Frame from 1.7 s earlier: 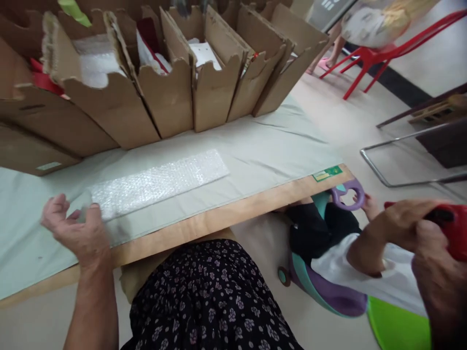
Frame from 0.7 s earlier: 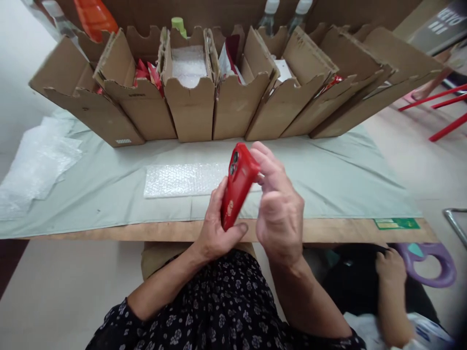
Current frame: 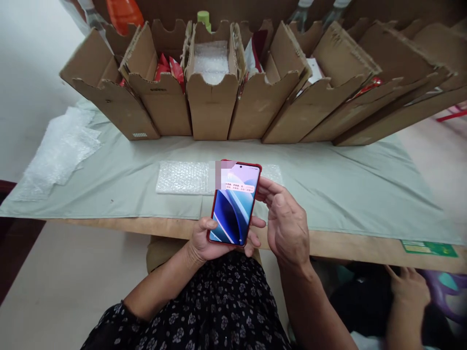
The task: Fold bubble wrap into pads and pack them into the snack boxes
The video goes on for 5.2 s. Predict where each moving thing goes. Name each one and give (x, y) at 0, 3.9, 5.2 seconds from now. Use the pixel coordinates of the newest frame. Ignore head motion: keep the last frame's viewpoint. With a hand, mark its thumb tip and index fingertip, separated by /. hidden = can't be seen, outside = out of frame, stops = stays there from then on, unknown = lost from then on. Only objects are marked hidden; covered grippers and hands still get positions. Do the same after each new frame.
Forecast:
long bubble wrap strip: (208, 178) (208, 178) (217, 204)
left hand: (218, 220)/(259, 222) (189, 283)/(200, 267) (195, 181)/(199, 166)
right hand: (277, 193)/(257, 179) (330, 202)/(328, 199) (241, 251)/(260, 225)

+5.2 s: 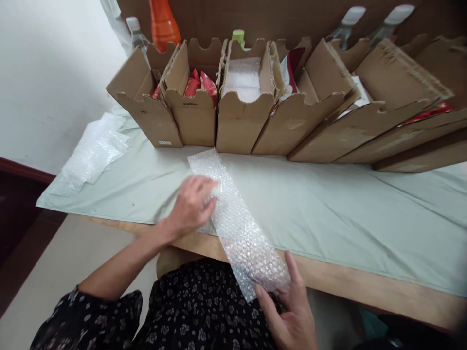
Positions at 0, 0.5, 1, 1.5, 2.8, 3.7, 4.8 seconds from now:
long bubble wrap strip: (237, 224) (214, 190) (218, 190) (216, 189) (223, 204) (229, 233) hidden
left hand: (215, 195)/(221, 181) (210, 223)/(197, 191) (212, 216)/(217, 213) (214, 225)/(214, 218) (206, 214)/(210, 208) (216, 226)/(220, 216) (184, 121)/(194, 110)
right hand: (260, 280)/(282, 252) (232, 208)/(248, 175) (243, 216)/(238, 207) (242, 223)/(230, 215) (230, 227)/(224, 214) (245, 213)/(236, 202) unknown

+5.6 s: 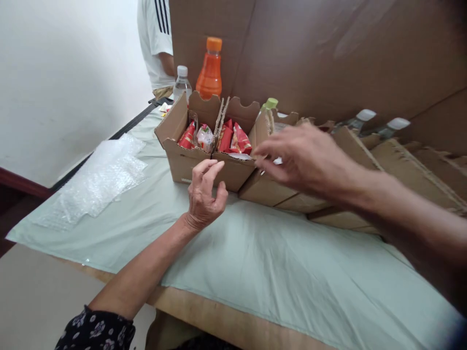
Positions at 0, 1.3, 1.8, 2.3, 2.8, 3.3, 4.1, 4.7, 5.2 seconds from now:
cardboard box with red snack packets: (235, 151) (292, 264) (252, 259) (262, 234) (237, 199) (232, 157) (240, 150) stops
cardboard box with red and white snack packets: (188, 139) (188, 139) (188, 139) (188, 139) (188, 139) (188, 139) (193, 141) (176, 225) (204, 249)
left hand: (219, 181)/(223, 161) (225, 285)/(210, 247) (206, 259)/(189, 229) (235, 280)/(221, 237) (203, 244)/(213, 214) (213, 189)/(210, 201) (189, 163)/(192, 162) (83, 206)/(114, 186) (132, 230)/(151, 222)
right hand: (252, 154)/(261, 156) outside/(424, 311) outside/(292, 308) (267, 281)/(262, 272) (243, 248)/(244, 235) (247, 216)/(242, 220) (249, 216)/(244, 218) (254, 215)/(249, 211) (260, 258)/(247, 231)

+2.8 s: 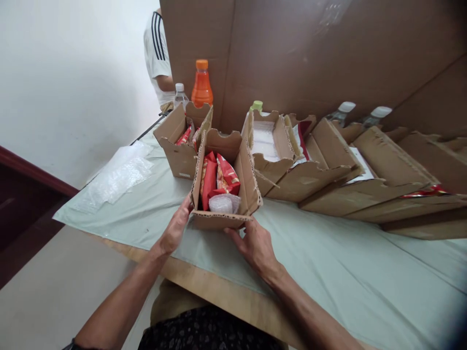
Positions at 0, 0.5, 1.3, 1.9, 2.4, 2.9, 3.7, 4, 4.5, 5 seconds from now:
cardboard box with red snack packets: (223, 185) (221, 153) (225, 145) (225, 145) (225, 145) (225, 145) (225, 145) (225, 145) (224, 143) (247, 217)
cardboard box with red and white snack packets: (181, 139) (181, 139) (186, 140) (173, 208) (191, 219) (315, 215) (237, 223) (156, 175) (156, 154) (156, 154)
left hand: (187, 210)/(201, 194) (206, 179)/(203, 190) (182, 155)/(184, 155) (107, 175)/(126, 167) (138, 202)/(152, 199) (243, 218)/(248, 206) (200, 232)/(195, 214) unknown
right hand: (230, 227)/(232, 217) (236, 202)/(233, 207) (237, 202)/(234, 205) (240, 200)/(238, 198) (239, 230)/(232, 212) (329, 237)/(326, 239) (280, 248)/(269, 234) (176, 246)/(180, 211) (222, 160)/(221, 145) (319, 259)/(312, 238)

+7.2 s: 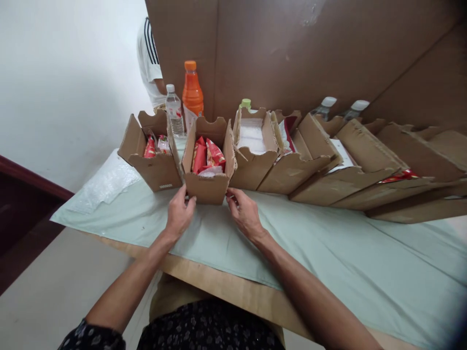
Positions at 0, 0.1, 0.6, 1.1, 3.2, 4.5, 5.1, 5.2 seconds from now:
cardboard box with red snack packets: (209, 163) (210, 154) (216, 134) stops
cardboard box with red and white snack packets: (152, 153) (152, 153) (152, 153) (154, 150) (272, 191) (261, 197) stops
wide bubble wrap sheet: hidden hidden hidden hidden (117, 170) outside (278, 321) (283, 309)
left hand: (194, 198)/(194, 189) (195, 185)/(196, 178) (171, 193)/(166, 178) (160, 182)/(148, 167) (132, 185)/(133, 181) outside (226, 299)/(212, 285) (236, 282)/(223, 274)
right hand: (229, 202)/(225, 195) (229, 199)/(225, 192) (231, 201)/(225, 198) (169, 160)/(163, 152) (281, 230)/(284, 231) outside/(231, 267) (318, 326)/(309, 289) (321, 308)/(317, 280)

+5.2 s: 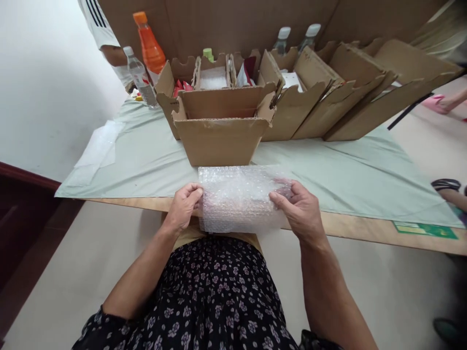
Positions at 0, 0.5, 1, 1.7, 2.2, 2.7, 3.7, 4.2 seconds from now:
cardboard box with red and white snack packets: (223, 128) (223, 128) (205, 124) (190, 122) stops
wide bubble wrap sheet: (243, 198) (281, 189) (281, 189) (277, 190) (276, 191) (309, 162) (205, 207) (245, 199)
left hand: (208, 189)/(201, 191) (188, 159)/(176, 149) (184, 152)/(179, 146) (246, 220)/(257, 208) (242, 211)/(247, 215) (233, 197)/(226, 182) (179, 195)/(198, 193) (216, 199)/(212, 186)
right hand: (268, 191)/(270, 180) (288, 162)/(303, 146) (228, 153)/(230, 141) (309, 210)/(303, 203) (299, 223)/(289, 219) (327, 186)/(327, 191) (247, 199)/(252, 186) (277, 180)/(279, 176)

